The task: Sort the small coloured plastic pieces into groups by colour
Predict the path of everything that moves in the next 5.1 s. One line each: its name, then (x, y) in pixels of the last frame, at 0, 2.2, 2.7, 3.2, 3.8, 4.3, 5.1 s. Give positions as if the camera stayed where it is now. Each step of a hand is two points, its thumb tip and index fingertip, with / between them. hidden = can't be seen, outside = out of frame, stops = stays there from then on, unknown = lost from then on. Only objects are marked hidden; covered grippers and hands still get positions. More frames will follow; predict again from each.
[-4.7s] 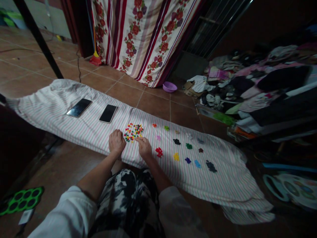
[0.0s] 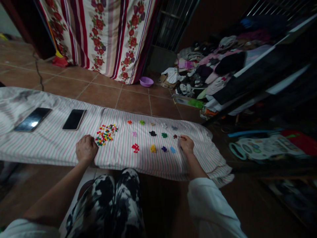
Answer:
left hand: (93, 141)/(94, 138) (93, 144)/(94, 138) (95, 157)/(91, 148) (101, 155)/(91, 146) (104, 140)/(96, 131) (95, 140)/(93, 134) (95, 140)/(93, 134)

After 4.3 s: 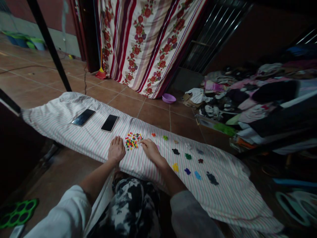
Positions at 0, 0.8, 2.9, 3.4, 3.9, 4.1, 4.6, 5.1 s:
small brown plastic piece: hidden (137, 136) (202, 162) hidden hidden hidden hidden hidden
right hand: (143, 144)/(139, 143) (138, 138)/(136, 138) (204, 165)/(203, 159) (203, 163)/(203, 159) (170, 142)/(168, 140) (152, 139)/(149, 138) (141, 136)/(139, 134) (140, 138)/(138, 136)

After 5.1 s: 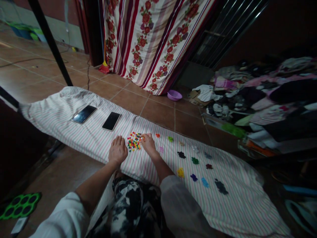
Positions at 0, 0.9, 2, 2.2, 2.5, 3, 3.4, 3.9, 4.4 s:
small white plastic piece: (142, 138) (158, 140) (197, 148) (197, 148) hidden hidden hidden hidden hidden
right hand: (142, 139)/(140, 137) (159, 141)/(157, 139) (200, 152)/(196, 149) (199, 152)/(196, 148) (200, 152)/(196, 149) (172, 144)/(168, 141) (146, 140)/(143, 138) (141, 139)/(139, 137) (142, 140)/(140, 139)

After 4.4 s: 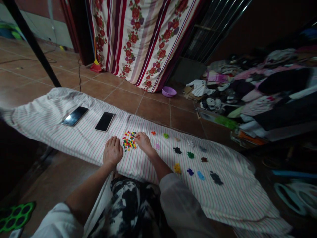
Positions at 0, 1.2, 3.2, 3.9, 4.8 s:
small brown plastic piece: (135, 138) (178, 152) hidden hidden hidden
right hand: (137, 139)/(136, 138) (180, 155)/(178, 152) (191, 153)/(189, 150) (150, 143)/(146, 141) (135, 137)/(134, 136)

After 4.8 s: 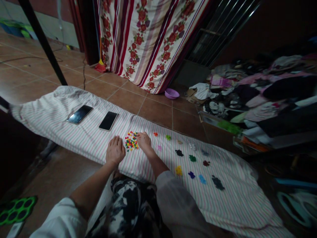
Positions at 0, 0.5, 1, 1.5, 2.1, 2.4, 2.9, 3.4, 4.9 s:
small brown plastic piece: (137, 136) (140, 139) (159, 147) (199, 161) (209, 165) (209, 165) hidden hidden hidden
right hand: (137, 137)/(136, 136) (142, 140)/(141, 139) (161, 149)/(159, 147) (201, 163)/(199, 160) (214, 168)/(211, 166) (213, 168)/(210, 165) unknown

